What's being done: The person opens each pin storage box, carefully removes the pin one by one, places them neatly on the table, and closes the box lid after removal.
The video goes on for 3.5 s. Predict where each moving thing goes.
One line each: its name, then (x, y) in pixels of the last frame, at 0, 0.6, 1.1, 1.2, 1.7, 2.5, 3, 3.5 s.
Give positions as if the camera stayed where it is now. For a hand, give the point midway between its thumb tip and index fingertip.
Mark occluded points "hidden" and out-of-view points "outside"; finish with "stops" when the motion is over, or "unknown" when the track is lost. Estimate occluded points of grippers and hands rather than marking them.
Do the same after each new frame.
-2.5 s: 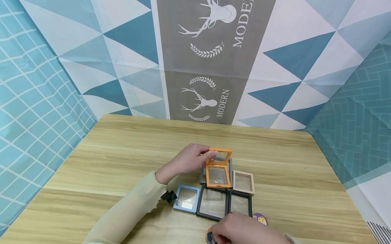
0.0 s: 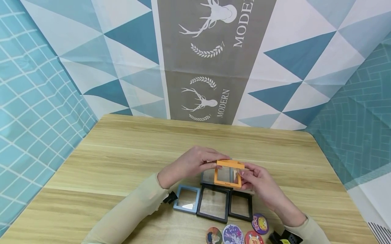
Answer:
orange pin storage box: (229, 174) (230, 171) (231, 168) (231, 168) (229, 169) (206, 167) (189, 170) (191, 173)
left hand: (222, 164) (223, 162) (223, 169) (223, 168) (221, 162) (197, 163) (180, 166) (184, 168)
right hand: (235, 170) (238, 166) (240, 161) (239, 163) (236, 166) (239, 162) (239, 163) (238, 165)

